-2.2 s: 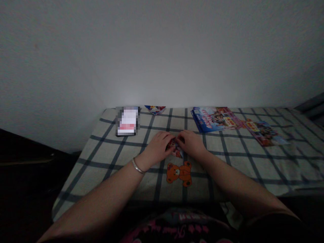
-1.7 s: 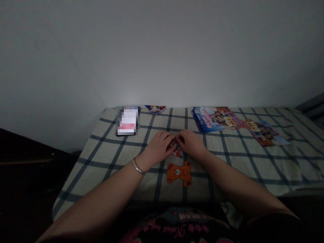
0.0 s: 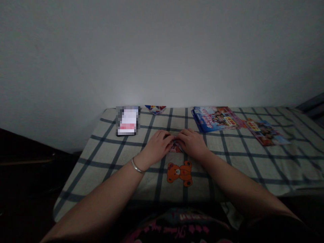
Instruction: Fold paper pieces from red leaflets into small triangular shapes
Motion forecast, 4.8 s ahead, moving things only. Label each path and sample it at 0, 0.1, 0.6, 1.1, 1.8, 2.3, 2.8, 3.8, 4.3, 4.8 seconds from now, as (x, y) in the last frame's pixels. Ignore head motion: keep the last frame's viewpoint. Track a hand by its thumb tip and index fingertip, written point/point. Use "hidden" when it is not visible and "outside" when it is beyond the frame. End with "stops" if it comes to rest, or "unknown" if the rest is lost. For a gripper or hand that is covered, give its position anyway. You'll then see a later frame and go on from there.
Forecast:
folded red leaflet piece: (175, 145) (175, 145) (175, 142) (175, 141) (174, 141) (175, 140) stops

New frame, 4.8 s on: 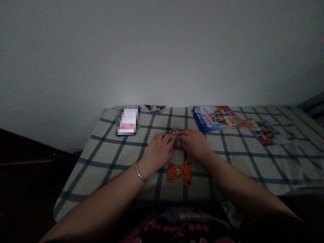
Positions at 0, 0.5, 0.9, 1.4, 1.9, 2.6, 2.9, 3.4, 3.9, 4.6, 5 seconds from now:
folded red leaflet piece: (175, 138) (176, 137) (177, 136) (177, 136) (175, 137) (175, 137) (175, 137) (175, 138) (175, 138) (171, 140) (172, 144)
left hand: (172, 147)/(175, 138) (171, 147)/(175, 139) (171, 147)/(175, 138) (171, 146)/(175, 138) (171, 146)/(174, 137) (170, 146)/(172, 139) (170, 146)/(173, 139) (170, 146)/(172, 139) (168, 146)/(169, 142) (168, 143)/(170, 132) (169, 143)/(175, 137)
right hand: (182, 140)/(179, 139) (185, 139)/(183, 140) (187, 138)/(185, 140) (188, 137)/(186, 138) (182, 140)/(178, 137) (181, 141)/(180, 141) (182, 141)/(182, 143) (181, 140)/(183, 142) (185, 138)/(186, 141) (178, 143)/(174, 136) (178, 142)/(175, 135)

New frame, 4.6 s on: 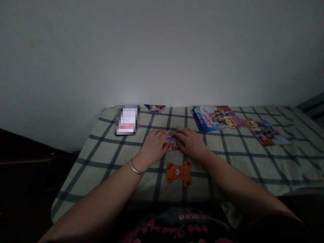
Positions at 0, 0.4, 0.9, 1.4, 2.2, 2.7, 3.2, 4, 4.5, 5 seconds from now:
folded red leaflet piece: (171, 140) (172, 144) (172, 148) (174, 142) (172, 138) stops
left hand: (168, 143)/(170, 132) (169, 143)/(174, 137) (170, 143)/(174, 137) (167, 138)/(171, 137) (163, 138)/(168, 139) (170, 146)/(170, 143) (168, 144)/(168, 144) (168, 142)/(167, 143) (167, 142)/(169, 141) (169, 141)/(167, 141)
right hand: (178, 142)/(174, 136) (178, 142)/(174, 135) (178, 142)/(177, 142) (172, 147)/(171, 141) (179, 142)/(176, 143) (177, 144)/(174, 143) (175, 145)/(174, 143) (175, 143)/(175, 142) (177, 141)/(177, 142) (176, 141)/(175, 140)

